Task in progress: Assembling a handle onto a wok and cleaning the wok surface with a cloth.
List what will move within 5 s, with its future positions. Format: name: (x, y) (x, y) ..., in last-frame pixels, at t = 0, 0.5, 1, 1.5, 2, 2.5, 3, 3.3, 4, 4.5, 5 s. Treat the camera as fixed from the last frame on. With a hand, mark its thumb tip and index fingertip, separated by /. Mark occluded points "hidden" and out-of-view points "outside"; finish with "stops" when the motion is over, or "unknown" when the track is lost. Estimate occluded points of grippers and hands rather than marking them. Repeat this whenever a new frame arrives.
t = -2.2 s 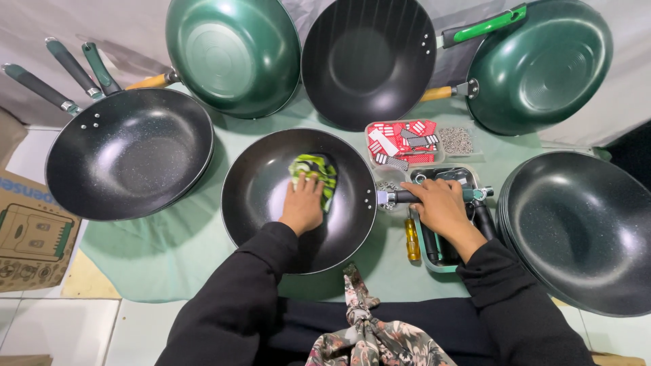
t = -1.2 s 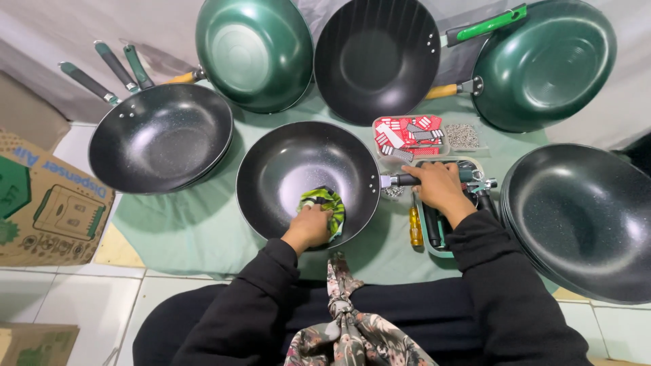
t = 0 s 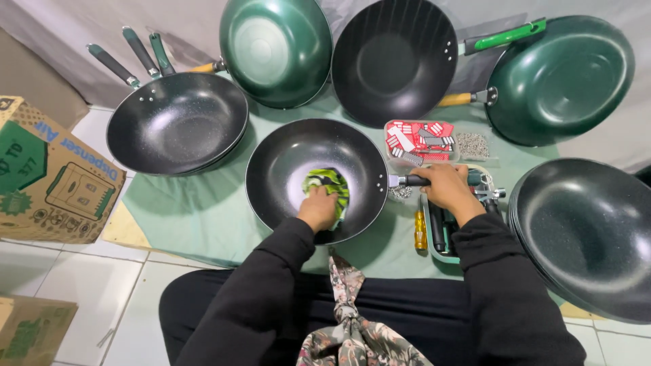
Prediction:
green patterned cloth: (328, 188) (333, 163) (301, 165) (322, 205) (330, 161) (300, 179) (339, 197) (339, 168) (302, 184) (336, 195) (324, 163)
left hand: (333, 207)/(334, 197) (336, 179)/(342, 169) (307, 177)/(311, 171) (332, 231)/(329, 214) (337, 180)/(339, 166) (313, 200)/(309, 182) (349, 219)/(346, 203) (345, 183)/(349, 173) (313, 207)/(313, 190) (344, 218)/(347, 203) (330, 177)/(335, 166)

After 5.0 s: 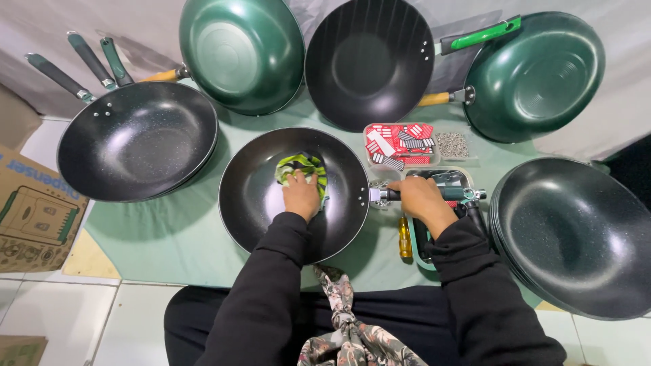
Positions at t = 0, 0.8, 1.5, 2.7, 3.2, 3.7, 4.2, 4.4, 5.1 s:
green patterned cloth: (303, 172) (333, 207) (279, 168) (309, 164) (267, 178) (312, 217) (312, 173) (296, 166) (304, 214)
left hand: (311, 186)/(315, 174) (339, 234)/(346, 213) (293, 185)/(292, 170) (319, 186)/(327, 163) (282, 190)/(282, 175) (328, 236)/(325, 221) (321, 195)/(328, 175) (313, 186)/(312, 166) (319, 240)/(316, 217)

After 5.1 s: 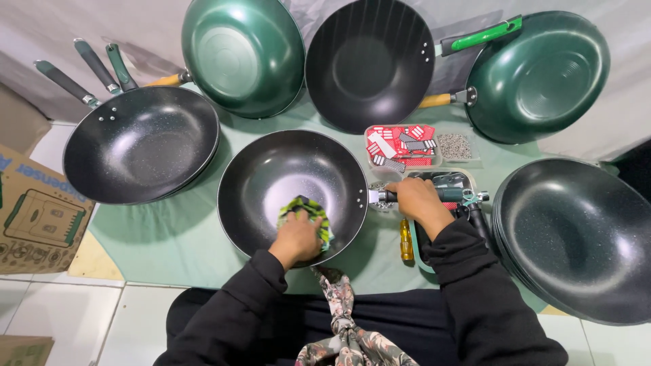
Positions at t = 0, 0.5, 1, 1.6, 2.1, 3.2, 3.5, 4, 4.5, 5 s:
green patterned cloth: (306, 217) (320, 179) (272, 179) (308, 219) (325, 178) (305, 219) (322, 205) (298, 172) (281, 195) (311, 217)
left hand: (321, 242)/(319, 220) (332, 200)/(338, 179) (286, 188)/(286, 172) (326, 239)/(321, 220) (342, 198)/(338, 174) (323, 241)/(319, 222) (334, 227)/(335, 209) (314, 193)/(312, 172) (296, 213)/(295, 193) (319, 239)/(325, 219)

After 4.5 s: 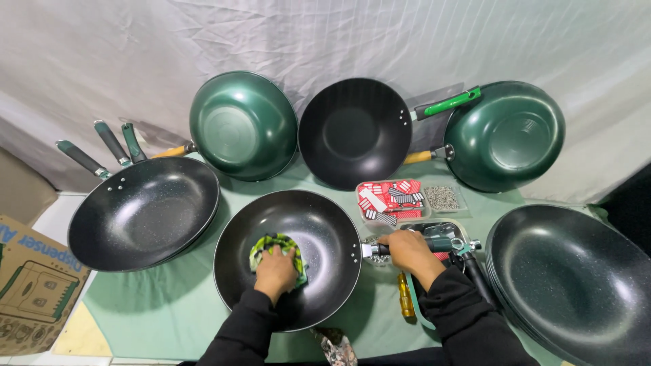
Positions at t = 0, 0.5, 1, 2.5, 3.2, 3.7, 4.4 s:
green patterned cloth: (278, 253) (308, 274) (298, 233) (295, 239) (287, 275) (312, 256) (274, 272)
left hand: (293, 271)/(292, 251) (317, 297)/(322, 276) (308, 251)/(313, 234) (305, 254)/(309, 237) (307, 296)/(300, 271) (322, 277)/(328, 260) (284, 287)/(288, 270)

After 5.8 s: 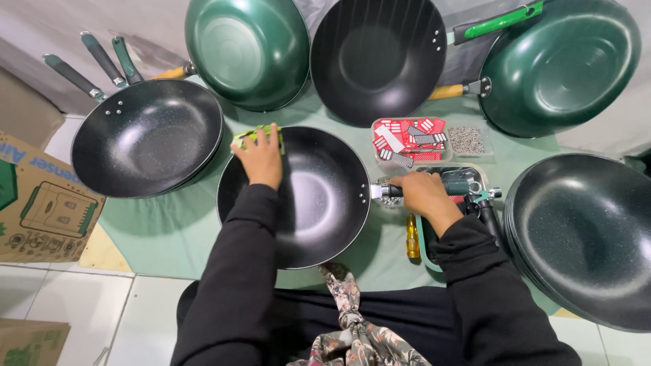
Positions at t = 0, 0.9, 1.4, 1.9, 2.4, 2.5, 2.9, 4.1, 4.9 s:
green patterned cloth: (258, 140) (237, 213) (305, 242) (369, 213) (369, 169) (360, 160) (316, 141) (256, 227) (317, 189)
left hand: (269, 139)/(276, 125) (255, 234)/(240, 208) (314, 246)/(300, 233) (374, 223)/(362, 199) (373, 178)/(365, 158) (367, 166)/(365, 152) (323, 144)/(327, 132) (269, 242)/(262, 226) (324, 203)/(321, 179)

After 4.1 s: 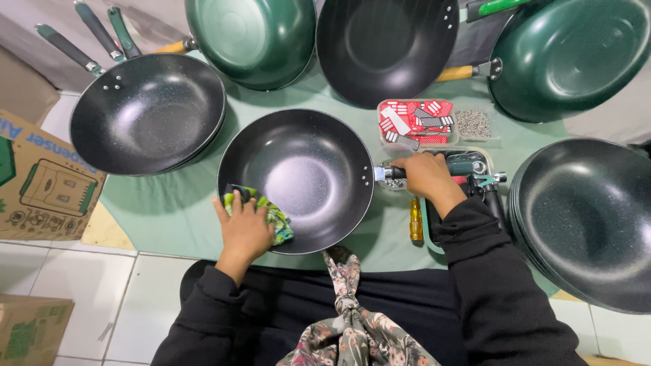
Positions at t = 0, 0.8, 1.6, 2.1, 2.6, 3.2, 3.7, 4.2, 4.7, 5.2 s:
green patterned cloth: (258, 210) (321, 173) (343, 213) (377, 171) (375, 172) (382, 161) (382, 187) (386, 159) (379, 192) (376, 157)
left hand: (272, 226)/(265, 210) (327, 187)/(324, 164) (342, 230)/(342, 212) (384, 191)/(384, 167) (385, 195)/(389, 176) (385, 183)/(389, 159) (376, 203)/(388, 189) (384, 186)/(394, 161) (362, 219)/(380, 193) (380, 181)/(377, 156)
right hand: (411, 176)/(394, 167) (411, 182)/(400, 166) (454, 175)/(454, 157) (453, 174)/(457, 157) (453, 174)/(456, 155) (456, 176)/(460, 158) (456, 175)/(464, 149) (479, 165)/(479, 151) (478, 166)/(484, 154) (482, 165)/(489, 157)

